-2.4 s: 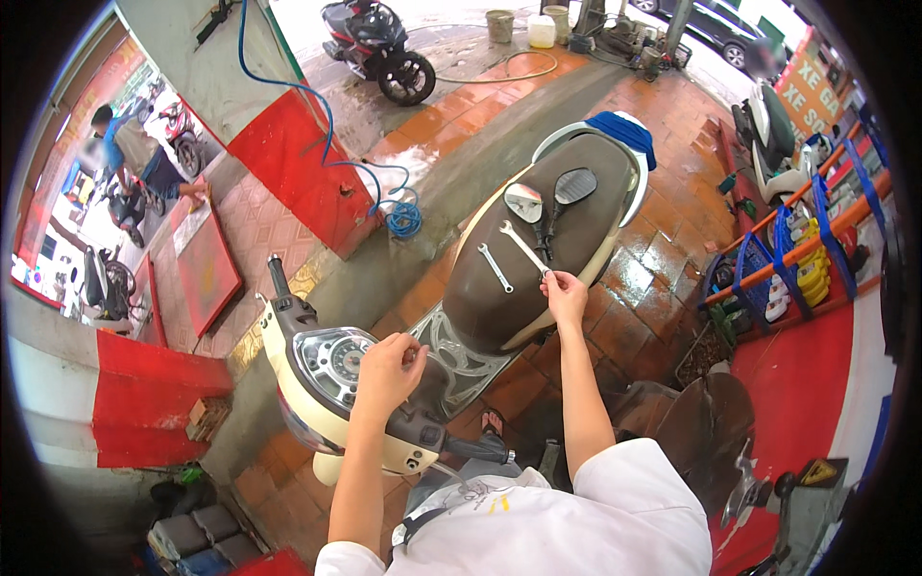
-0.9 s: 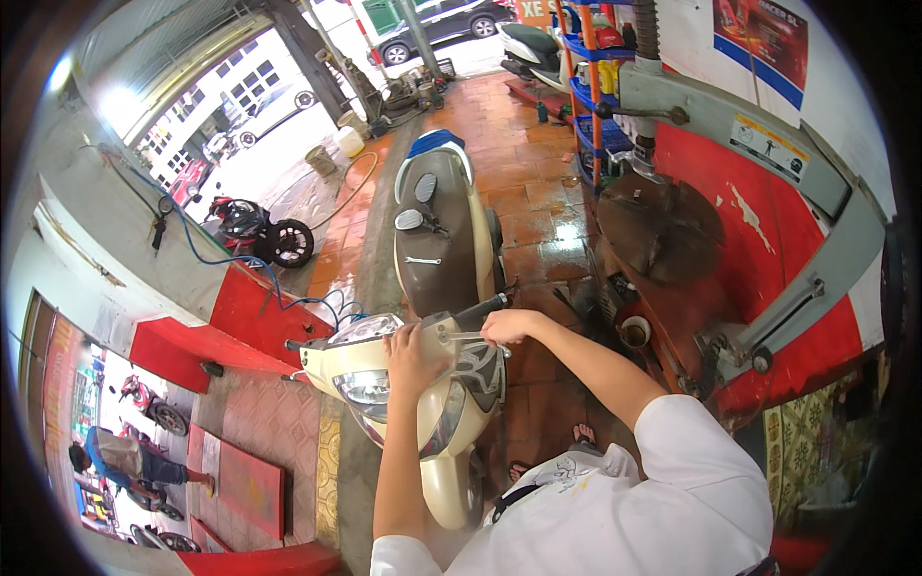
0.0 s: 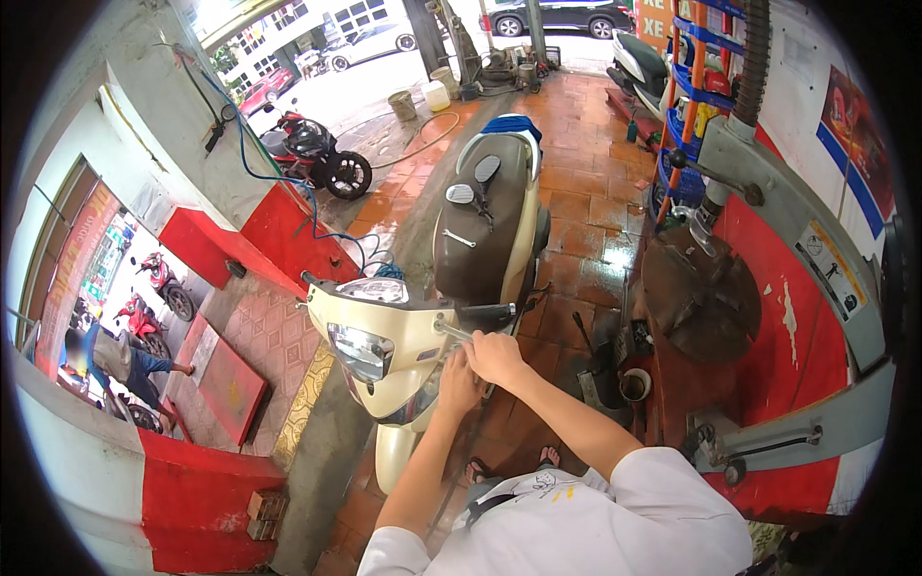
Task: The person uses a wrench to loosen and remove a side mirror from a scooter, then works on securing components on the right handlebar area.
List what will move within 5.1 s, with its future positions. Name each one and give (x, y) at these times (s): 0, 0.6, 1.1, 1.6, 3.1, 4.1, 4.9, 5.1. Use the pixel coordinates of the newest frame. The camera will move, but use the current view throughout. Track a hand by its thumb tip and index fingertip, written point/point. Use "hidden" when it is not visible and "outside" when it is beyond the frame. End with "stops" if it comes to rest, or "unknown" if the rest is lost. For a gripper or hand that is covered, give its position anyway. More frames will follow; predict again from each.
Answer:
large silver combination wrench: (464, 337) (482, 340) (471, 345) (471, 346) (482, 333) (492, 338) (490, 321) (556, 389)
left hand: (484, 371)/(479, 354) (478, 329)/(495, 337) (486, 322)/(484, 344) (484, 333)/(476, 349) (489, 358)/(498, 336) (514, 317)/(510, 315) (496, 336)/(497, 318) (444, 344)/(448, 327)
right hand: (465, 344)/(481, 346) (525, 338)/(523, 329) (492, 318)/(499, 315) (490, 325)/(495, 316) (502, 343)/(509, 333) (541, 326)/(534, 348) (523, 262)/(531, 283) (597, 352)/(593, 372)

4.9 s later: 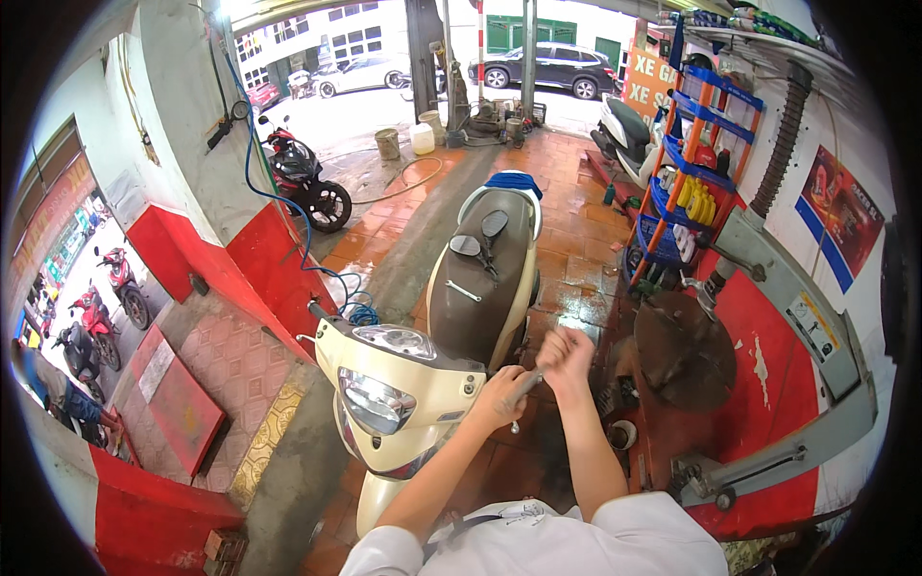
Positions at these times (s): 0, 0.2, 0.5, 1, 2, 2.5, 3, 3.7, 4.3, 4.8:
large silver combination wrench: (530, 380) (581, 442) (584, 455) (573, 453) (523, 431) (507, 417) (496, 415) (514, 384) (496, 408) (497, 407)
left hand: (526, 394)/(528, 376) (481, 401)/(488, 384) (468, 393)/(469, 384) (472, 390)/(473, 378) (474, 392)/(472, 379) (462, 402)/(464, 383) (453, 403)/(461, 381) (467, 395)/(468, 382) stops
right hand: (567, 325)/(572, 345) (620, 407)/(615, 425) (630, 431)/(620, 449) (616, 428)/(608, 443) (527, 398)/(520, 398) (481, 404)/(482, 412) (469, 399)/(469, 413) (487, 393)/(489, 393) (480, 402)/(482, 383) (484, 395)/(481, 385)

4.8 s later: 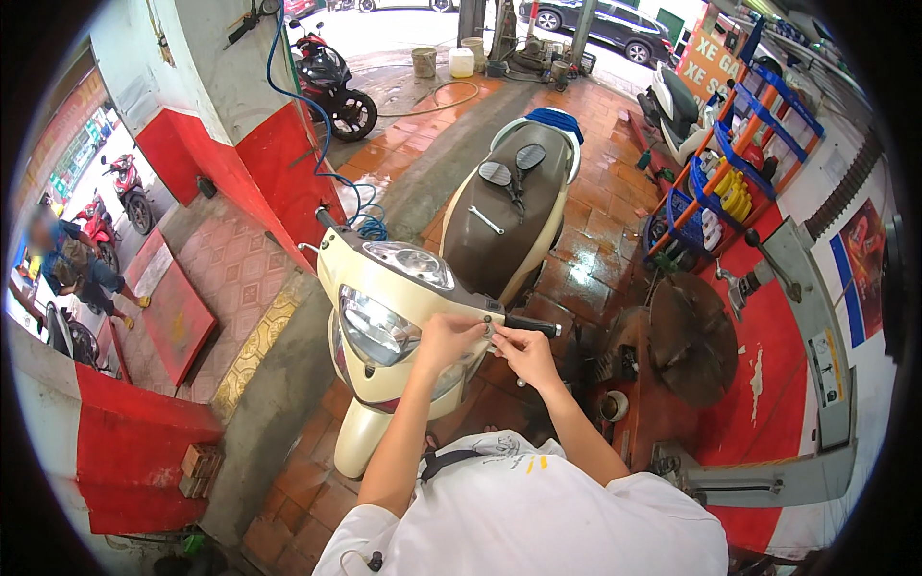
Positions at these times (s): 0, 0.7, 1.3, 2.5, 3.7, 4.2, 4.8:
large silver combination wrench: (506, 354) (521, 323) (505, 359) (505, 359) (530, 338) (502, 363) (516, 335)
left hand: (480, 329)/(478, 323) (476, 331)/(476, 323) (467, 351)/(480, 325) stops
right hand: (495, 339)/(493, 327) (504, 321)/(494, 314) (492, 349)/(493, 334) (491, 350)/(491, 334) (514, 337)/(516, 320) (487, 353)/(491, 337) (495, 341)/(492, 323)

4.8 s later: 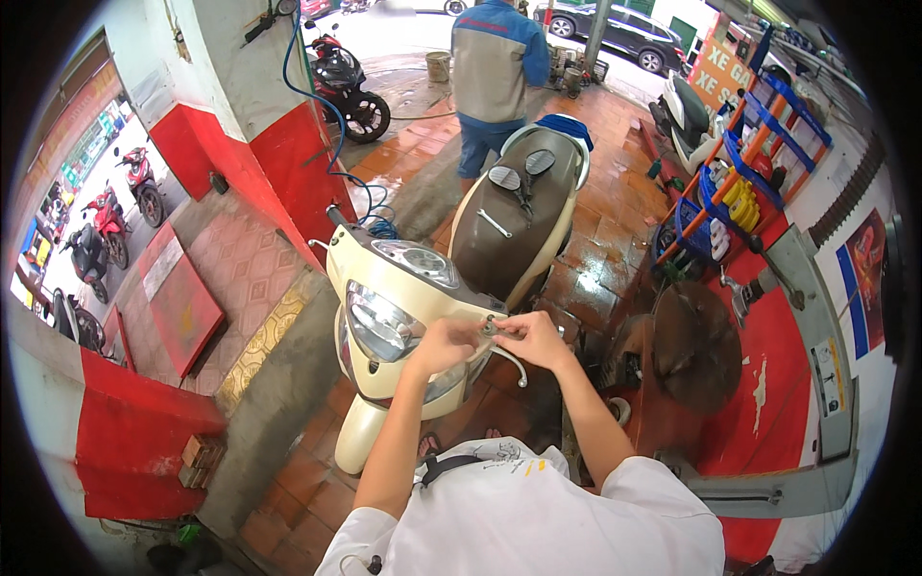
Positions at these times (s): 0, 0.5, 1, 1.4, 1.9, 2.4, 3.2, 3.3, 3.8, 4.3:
large silver combination wrench: (519, 336) (502, 296) (444, 329) (530, 347) (501, 298) (524, 333) (506, 319) (507, 309) (495, 309) (505, 308)
left hand: (470, 350)/(484, 325) (480, 341)/(482, 326) (483, 342)/(485, 326) stops
right hand: (498, 341)/(496, 323) (488, 325)/(488, 322) (481, 340)/(484, 334) (499, 345)/(497, 339) (505, 315)/(499, 308) (498, 345)/(502, 340) (479, 306)/(491, 327) (481, 286)/(492, 317) (472, 294)/(481, 317) (501, 278)/(513, 302)

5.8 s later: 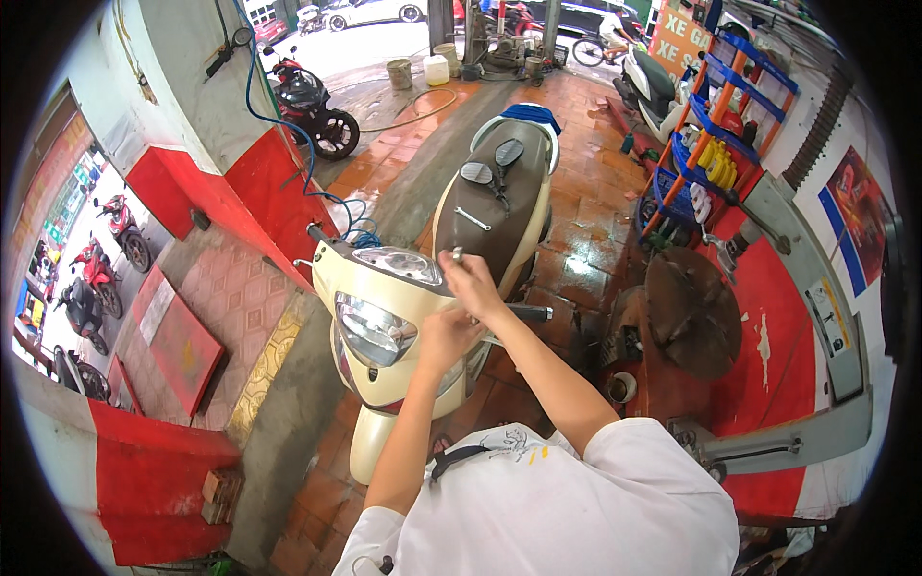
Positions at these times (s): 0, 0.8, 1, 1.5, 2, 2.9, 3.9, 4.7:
large silver combination wrench: (465, 284) (509, 287) (516, 303) (515, 313) (512, 316) (515, 350) (508, 346) (517, 319)
right hand: (444, 255)/(453, 282) (517, 245)/(516, 276) (538, 253)/(541, 277) (519, 272)/(518, 283) (512, 280)/(504, 285) (491, 318)/(487, 338) (478, 317)/(490, 344) (478, 319)/(505, 339)

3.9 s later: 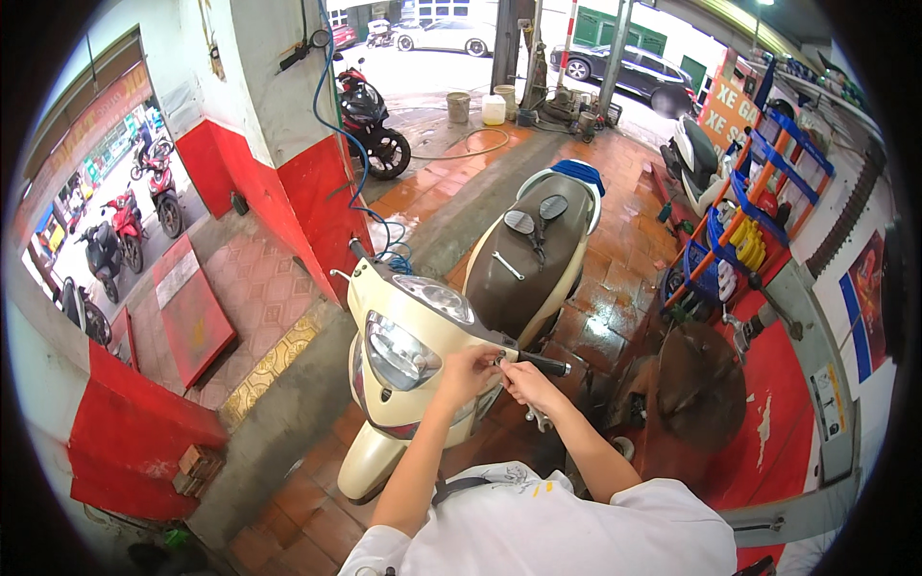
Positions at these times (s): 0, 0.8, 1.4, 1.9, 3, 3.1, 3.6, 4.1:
large silver combination wrench: (523, 393) (537, 369) (536, 370) (526, 392) (518, 394) (516, 394) (532, 361) (521, 392)
right hand: (501, 360)/(507, 388) (501, 363)/(521, 386) (530, 374)/(535, 389) (528, 393)/(519, 402) (522, 395)/(512, 402) (518, 396)/(508, 402) (533, 364)/(533, 373) (524, 391)/(513, 399)

